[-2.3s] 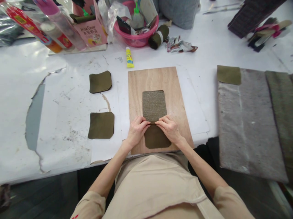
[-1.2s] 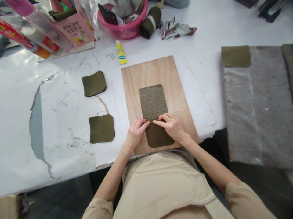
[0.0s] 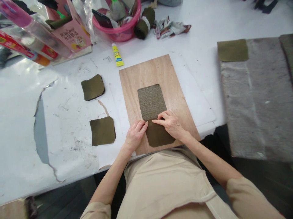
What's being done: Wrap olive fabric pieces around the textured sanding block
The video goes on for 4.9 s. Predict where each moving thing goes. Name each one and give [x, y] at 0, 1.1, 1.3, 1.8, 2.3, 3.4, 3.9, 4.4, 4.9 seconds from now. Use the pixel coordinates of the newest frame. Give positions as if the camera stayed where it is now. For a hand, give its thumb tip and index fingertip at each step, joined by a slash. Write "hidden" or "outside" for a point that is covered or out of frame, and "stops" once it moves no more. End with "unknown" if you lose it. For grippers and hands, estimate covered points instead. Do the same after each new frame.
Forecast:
left hand: [145, 129]/[149, 123] [151, 128]/[155, 120] [151, 128]/[156, 120] [151, 128]/[158, 119] [151, 128]/[159, 119] [153, 127]/[162, 119] [155, 127]/[163, 119] [156, 127]/[164, 118] [157, 126]/[166, 118]
right hand: [159, 121]/[153, 121] [163, 120]/[159, 120] [163, 121]/[159, 120] [166, 119]/[163, 119] [169, 118]/[164, 119] [171, 118]/[167, 119] [171, 118]/[167, 117] [172, 119]/[167, 119] [176, 119]/[169, 118]

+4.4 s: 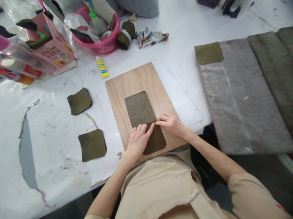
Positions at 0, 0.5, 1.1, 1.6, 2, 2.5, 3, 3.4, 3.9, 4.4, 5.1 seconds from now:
olive fabric piece: [154, 139] [155, 139] [152, 139] [151, 139] [150, 141] [145, 143] [138, 145] [135, 146] stops
left hand: [146, 134]/[153, 124] [147, 133]/[155, 124] [138, 137]/[141, 129] [135, 137]/[138, 133] [136, 138]/[137, 132] [139, 135]/[141, 136] [130, 138]/[133, 139] [128, 139]/[132, 141] [128, 139]/[131, 141] [127, 138]/[131, 141] [127, 142]/[129, 139]
right hand: [159, 124]/[156, 124] [164, 124]/[157, 123] [164, 126]/[157, 124] [154, 127]/[154, 125] [154, 129]/[154, 130] [146, 133]/[149, 130] [138, 134]/[144, 132] [138, 130]/[142, 132] [139, 128]/[143, 132] [136, 131]/[140, 133] [137, 134]/[143, 133]

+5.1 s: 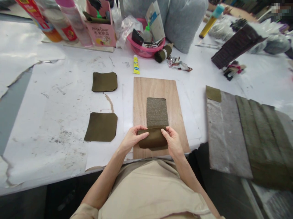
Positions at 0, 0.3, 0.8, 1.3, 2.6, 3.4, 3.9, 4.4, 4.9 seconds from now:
olive fabric piece: [153, 138] [148, 141] [151, 143] [150, 143] stops
left hand: [149, 134]/[147, 132] [145, 132]/[143, 126] [145, 131]/[147, 126] [154, 142]/[157, 139] [161, 143]/[162, 142] [162, 143]/[160, 144] [158, 141]/[160, 139] [157, 142]/[158, 141] [157, 141]/[158, 142]
right hand: [162, 129]/[163, 131] [161, 139]/[162, 140] [161, 142]/[164, 142] [164, 145]/[165, 142] [164, 143]/[165, 137] [163, 145]/[163, 135] [164, 144]/[164, 136] [164, 141]/[162, 140] [164, 140]/[163, 141]

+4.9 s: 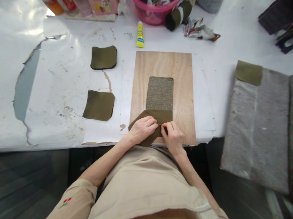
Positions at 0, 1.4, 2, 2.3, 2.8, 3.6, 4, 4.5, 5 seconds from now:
olive fabric piece: [146, 128] [145, 129] [145, 128] [145, 128] [145, 128] [147, 129] [145, 133] [122, 117] [103, 105]
left hand: [155, 127]/[156, 127] [156, 129]/[160, 126] [156, 130]/[161, 127] [156, 130]/[162, 127] [155, 129]/[160, 124] [141, 119]/[144, 117] [148, 124]/[152, 117] [113, 109]/[115, 109] [87, 102]/[86, 97]
right hand: [164, 126]/[164, 127] [166, 130]/[162, 128] [169, 133]/[163, 128] [171, 135]/[166, 132] [169, 132]/[161, 126] [159, 127]/[162, 123] [157, 129]/[159, 131] [160, 128]/[160, 126] [159, 126]/[160, 125]

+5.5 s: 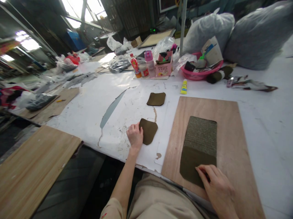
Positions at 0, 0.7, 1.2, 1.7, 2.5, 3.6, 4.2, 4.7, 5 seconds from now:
olive fabric piece: [196, 166] [191, 166] [190, 166] [189, 165] [191, 171] [190, 178] stops
left hand: [140, 128]/[139, 123] [183, 154]/[185, 153] [186, 157]/[188, 155] [186, 157]/[186, 156] [190, 158]/[187, 158] [185, 159]/[187, 154] [185, 159]/[187, 154] [185, 157]/[186, 157] [185, 157]/[185, 158]
right hand: [198, 169]/[199, 169] [202, 159]/[201, 156] [201, 156]/[201, 154] [203, 162]/[200, 163] [211, 171]/[212, 158] [211, 180]/[214, 165] [195, 163]/[196, 160] [196, 162]/[196, 164] [199, 164]/[194, 162]

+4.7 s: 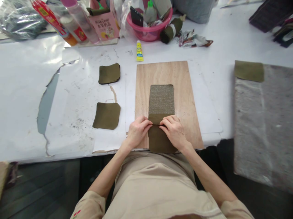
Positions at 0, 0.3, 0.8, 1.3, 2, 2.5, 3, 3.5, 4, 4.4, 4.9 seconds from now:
left hand: [151, 125]/[152, 125] [151, 125]/[152, 125] [151, 126]/[153, 125] [150, 128]/[154, 125] [149, 128]/[153, 125] [148, 129]/[153, 126] [152, 130]/[158, 124] [152, 130]/[159, 124] [154, 131]/[161, 124] [155, 131]/[164, 125] [156, 132]/[165, 125]
right hand: [161, 126]/[161, 126] [162, 126]/[159, 126] [165, 125]/[159, 124] [164, 127]/[158, 125] [162, 127]/[158, 125] [162, 127]/[158, 125] [161, 127]/[158, 125] [168, 126]/[163, 125] [169, 126]/[164, 125] [173, 126]/[168, 125] [175, 126]/[170, 125]

